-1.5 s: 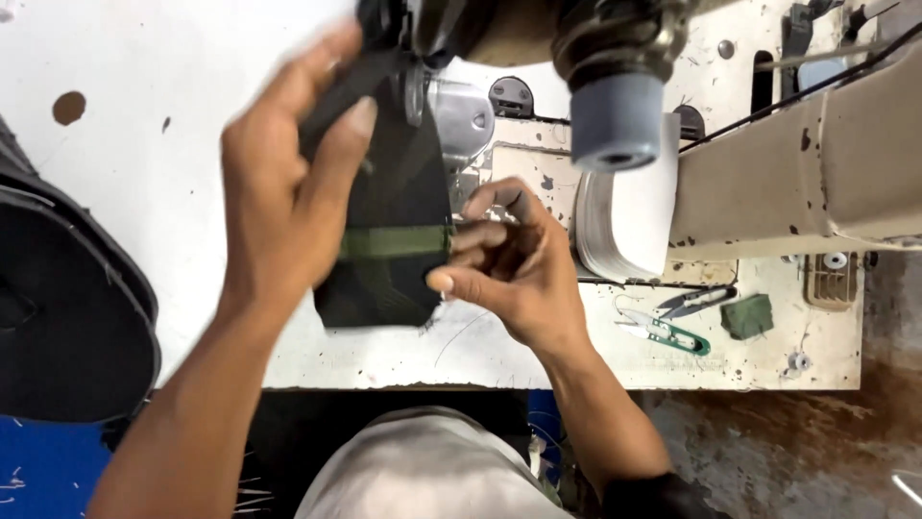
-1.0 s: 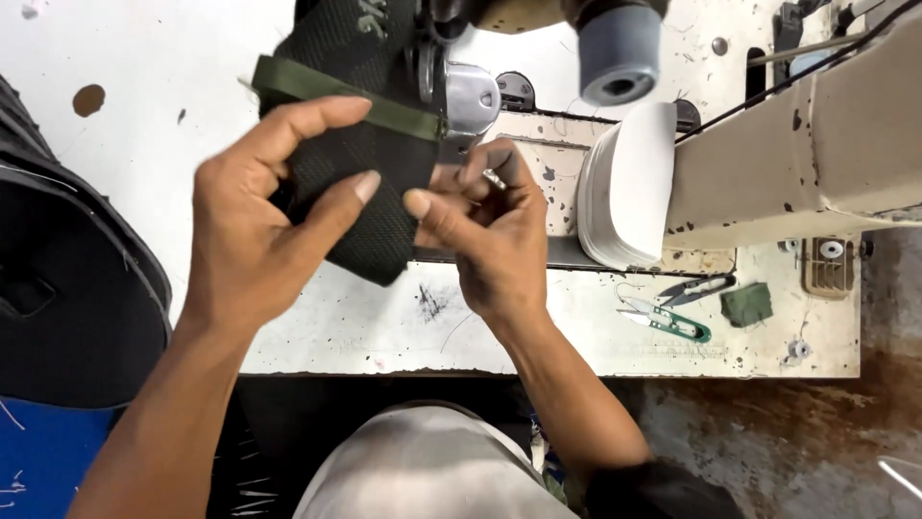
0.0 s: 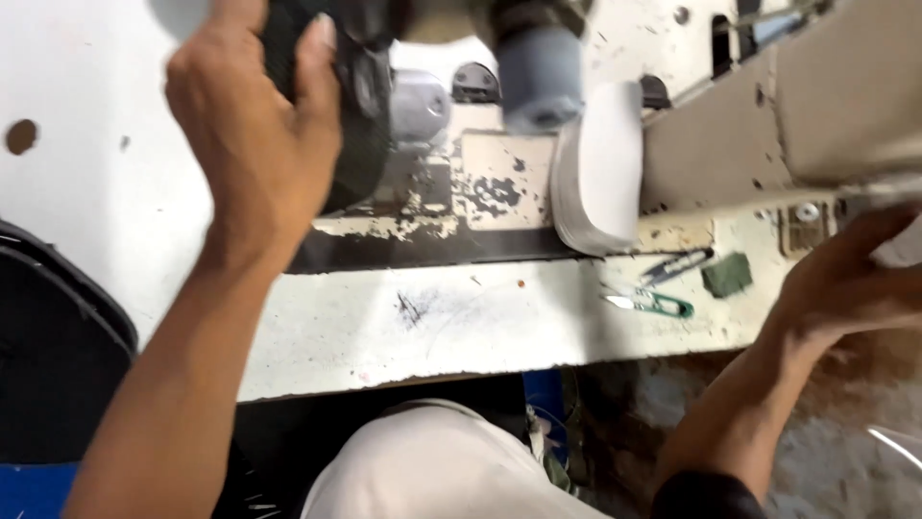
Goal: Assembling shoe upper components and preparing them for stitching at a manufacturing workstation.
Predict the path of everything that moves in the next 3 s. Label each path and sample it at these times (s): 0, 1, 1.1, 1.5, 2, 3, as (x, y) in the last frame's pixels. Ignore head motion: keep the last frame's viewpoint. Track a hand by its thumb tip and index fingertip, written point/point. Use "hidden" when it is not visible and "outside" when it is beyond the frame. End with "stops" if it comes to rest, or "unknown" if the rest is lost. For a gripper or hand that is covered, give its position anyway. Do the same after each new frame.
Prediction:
black shoe upper with green strap: (343, 101) (312, 141) stops
black shoe upper with green strap: hidden outside outside (198, 259) (135, 356) (335, 263)
white half-oval stiffener: (608, 161) (607, 188) (621, 198) (578, 294) (199, 317) hidden
left hand: (313, 33)/(302, 30) (228, 323)/(201, 317) (232, 348)/(210, 344) (279, 365)/(251, 340) (134, 396)/(115, 370) (330, 263)/(288, 205)
right hand: (893, 220)/(916, 212) (613, 233)/(655, 157) (613, 241)/(694, 154) (611, 300)/(611, 261) (284, 303)/(279, 285) (427, 312)/(409, 230)

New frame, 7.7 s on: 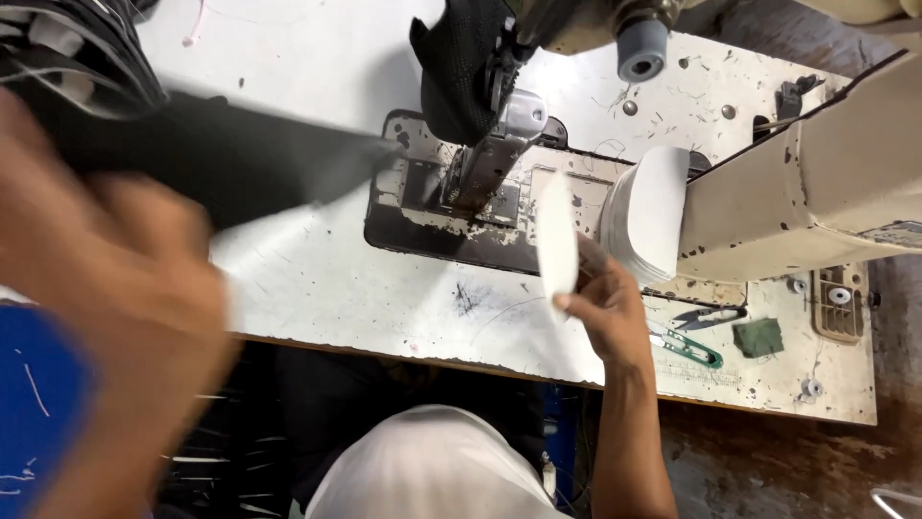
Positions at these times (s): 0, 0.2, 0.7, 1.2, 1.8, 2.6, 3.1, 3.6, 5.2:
black shoe upper with green strap: (216, 159) (334, 232) (289, 216) (335, 239) (401, 241) (440, 195) (418, 146) (439, 119) (463, 110)
white half-oval stiffener: (556, 242) (617, 258) (551, 288) (362, 224) hidden hidden hidden hidden hidden
white half-oval stiffener: (658, 209) (658, 209) (658, 209) (658, 209) (658, 209) (658, 209) (658, 209) (658, 209) (688, 210)
left hand: (213, 247)/(166, 197) (330, 351)/(337, 330) (328, 284)/(307, 259) (327, 288)/(320, 262) (395, 223)/(377, 160) (464, 121)/(449, 64) (445, 172)/(447, 98) (464, 85)/(444, 15) unknown
right hand: (557, 302)/(567, 242) (607, 285)/(604, 261) (566, 313)/(567, 301) (396, 282)/(386, 268) (444, 290)/(443, 227) (486, 243)/(500, 186) (475, 183)/(509, 167) (910, 286)/outside (665, 276)/(743, 211)

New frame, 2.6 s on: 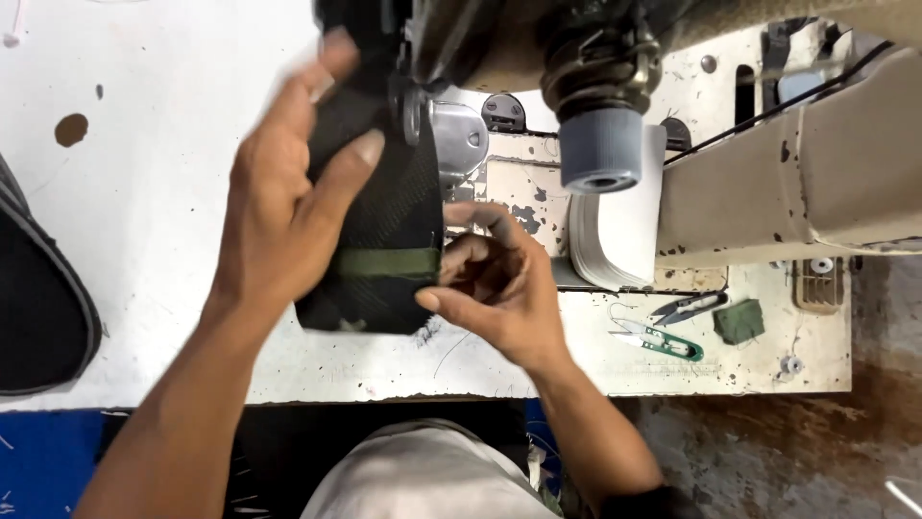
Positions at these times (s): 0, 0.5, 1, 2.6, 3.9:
black shoe upper with green strap: (375, 209) (338, 151) (367, 108) (398, 94) (398, 94)
white half-oval stiffener: (631, 216) (631, 216) (631, 216) (678, 242) (191, 326)
left hand: (367, 155)/(342, 65) (348, 228)/(340, 121) (376, 87)/outside unknown
right hand: (420, 299)/(437, 220) (393, 237)/(442, 208) outside (645, 309)/(746, 233) (266, 370)/(251, 352)

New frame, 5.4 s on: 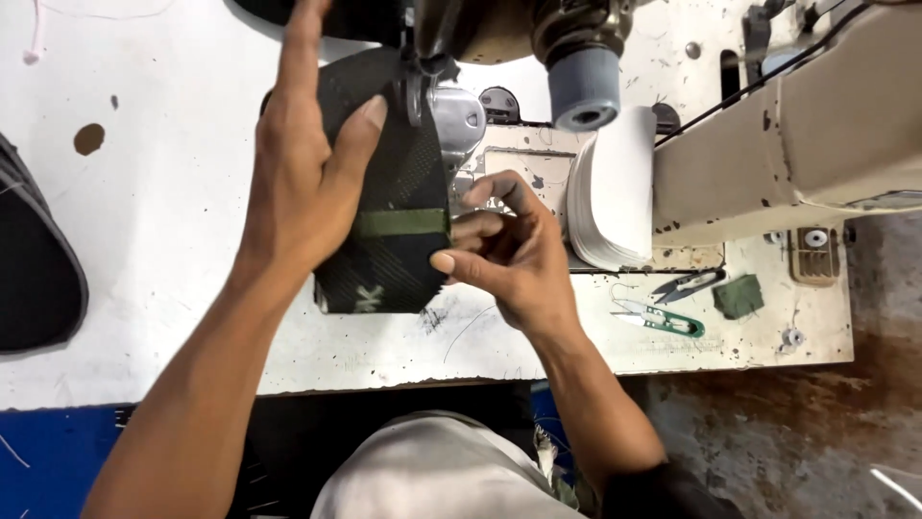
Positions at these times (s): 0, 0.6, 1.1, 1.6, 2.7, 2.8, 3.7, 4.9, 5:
black shoe upper with green strap: (377, 195) (345, 165) (364, 129) (354, 119) (360, 219) stops
black shoe upper with green strap: hidden hidden hidden hidden hidden hidden outside (165, 304) (176, 320)
white half-oval stiffener: (622, 185) (622, 185) (622, 185) (622, 185) (622, 198) (615, 196) (630, 187) (470, 368) (432, 357)
left hand: (371, 109)/(308, 5) (353, 183)/(339, 92) (365, 92)/(346, 44) (331, 76)/(313, 42) (263, 335)/(215, 317) (261, 346)/(217, 317) outside (142, 375)/(116, 342) (153, 384)/(134, 351)
right hand: (441, 260)/(462, 207) (399, 216)/(443, 191) (897, 241)/(905, 239) (686, 198)/(705, 176) (587, 242)/(610, 206) (598, 244)/(606, 226) (615, 232)/(626, 232) (497, 387)/(498, 369) (462, 379)/(466, 369)

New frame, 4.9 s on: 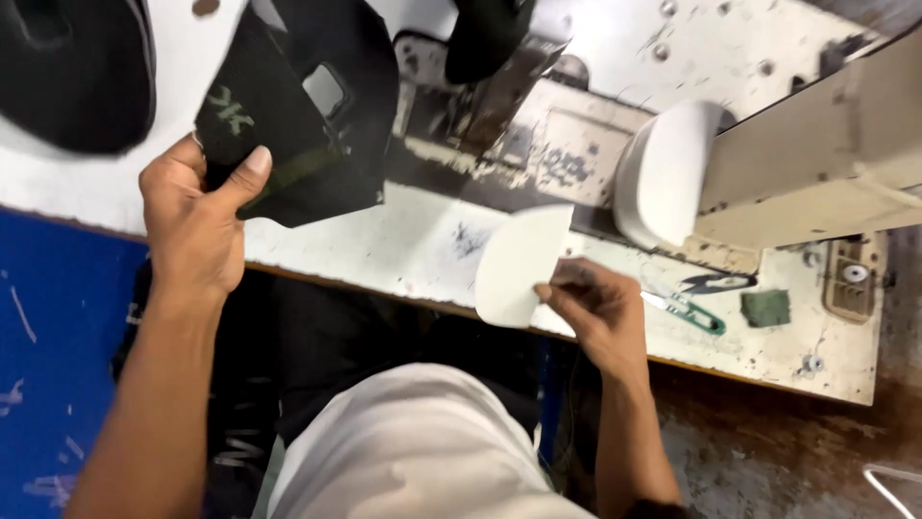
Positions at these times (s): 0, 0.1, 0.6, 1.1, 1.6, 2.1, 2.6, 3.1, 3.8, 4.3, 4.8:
black shoe upper with green strap: (300, 115) (303, 135) (334, 165) (405, 146) (488, 122) (472, 46) (470, 24) (485, 4) (470, 13) stops
black shoe upper with green strap: hidden hidden hidden hidden hidden hidden hidden hidden outside (104, 54) outside
white half-oval stiffener: (521, 265) (492, 230) (343, 119) hidden hidden hidden hidden hidden hidden hidden hidden
white half-oval stiffener: (674, 170) (674, 170) (674, 170) (674, 170) (674, 170) (674, 170) (674, 170) (674, 170) (684, 140) (697, 164) (673, 160)
left hand: (271, 162)/(260, 129) (275, 174)/(268, 144) (312, 189)/(304, 167) (402, 123)/(386, 51) (513, 81)/(499, 33) (473, 28)/outside (472, 27)/outside outside outside outside (90, 70)/outside
right hand: (540, 292)/(544, 279) (517, 264)/(521, 258) (390, 203)/(378, 179) (442, 205)/(450, 141) (545, 179)/(549, 118) (490, 131)/(530, 99) (514, 91)/(547, 77) unknown

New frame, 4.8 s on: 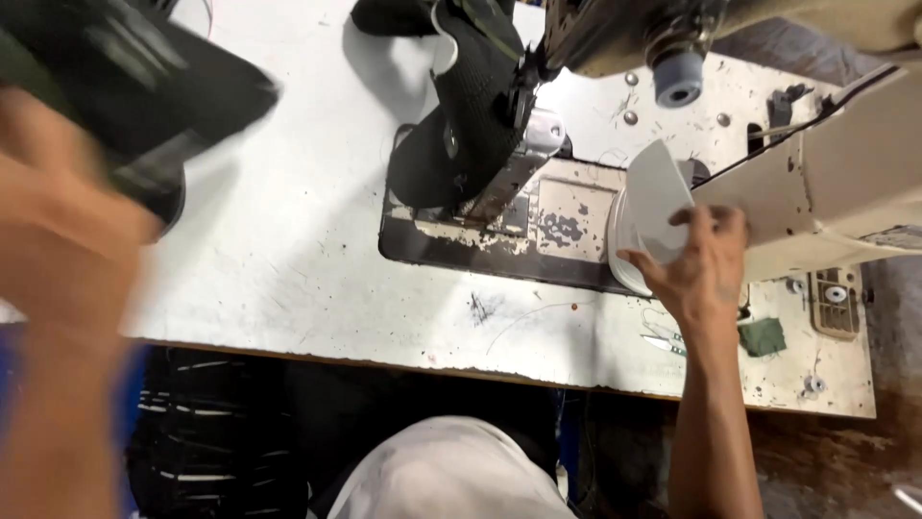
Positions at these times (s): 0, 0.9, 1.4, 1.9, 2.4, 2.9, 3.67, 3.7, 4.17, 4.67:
black shoe upper with green strap: (130, 94) (348, 224) (314, 256) (309, 268) (328, 257) (452, 223) (487, 131) (481, 127) (479, 106) (504, 29)
white half-oval stiffener: (660, 199) (680, 209) (538, 329) (375, 234) (363, 245) hidden hidden hidden hidden hidden
left hand: (127, 196)/(77, 133) (309, 252)/(282, 244) (302, 308)/(286, 278) (311, 294)/(310, 275) (338, 284)/(317, 269) (439, 199)/(428, 154) (462, 120)/(419, 17) (458, 144)/(414, 32) (463, 137)/(459, 68) (489, 65)/outside
right hand: (633, 255)/(685, 224) (663, 255)/(709, 201) (566, 351)/(568, 330) (415, 262)/(417, 244) (394, 300)/(383, 277) (477, 270)/(481, 197) (497, 204)/(522, 183) (495, 198)/(521, 179) (493, 182)/(520, 173) unknown

